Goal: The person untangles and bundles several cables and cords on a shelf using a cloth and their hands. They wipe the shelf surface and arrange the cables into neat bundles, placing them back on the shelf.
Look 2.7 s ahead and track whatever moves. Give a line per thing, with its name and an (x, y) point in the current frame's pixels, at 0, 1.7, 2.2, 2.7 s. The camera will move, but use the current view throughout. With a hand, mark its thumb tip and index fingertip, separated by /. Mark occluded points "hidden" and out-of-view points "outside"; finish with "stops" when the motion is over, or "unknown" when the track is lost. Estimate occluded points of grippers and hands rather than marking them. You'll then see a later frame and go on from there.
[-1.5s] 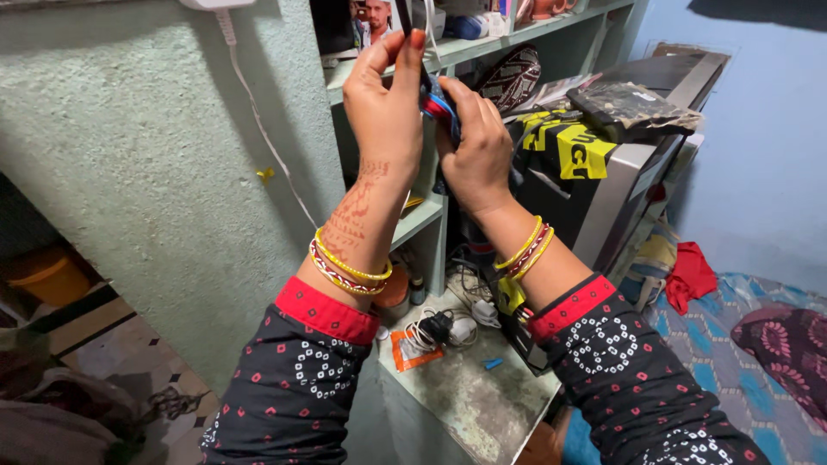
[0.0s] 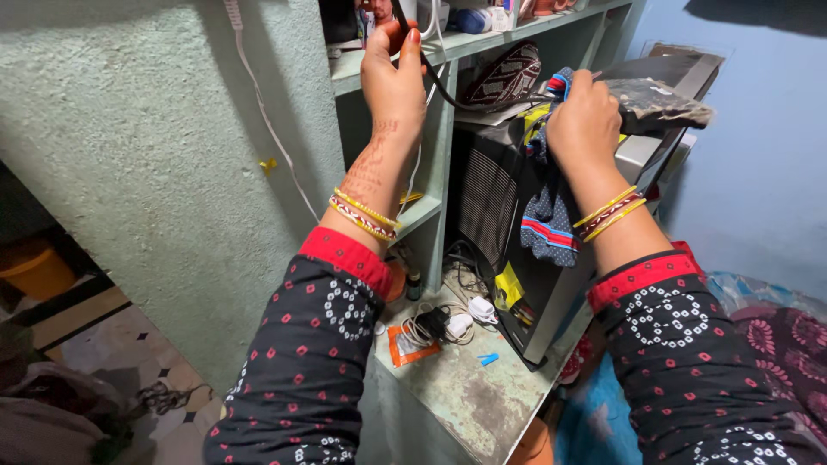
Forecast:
blue cloth with red stripes: (548, 194) (288, 36) (325, 88) (330, 105)
thick black cable: (446, 94) (399, 14) stops
left hand: (415, 34)/(414, 26) (228, 56)/outside (231, 61)/outside (230, 58)/outside
right hand: (570, 102)/(578, 85) outside (296, 12)/outside (299, 1)/outside

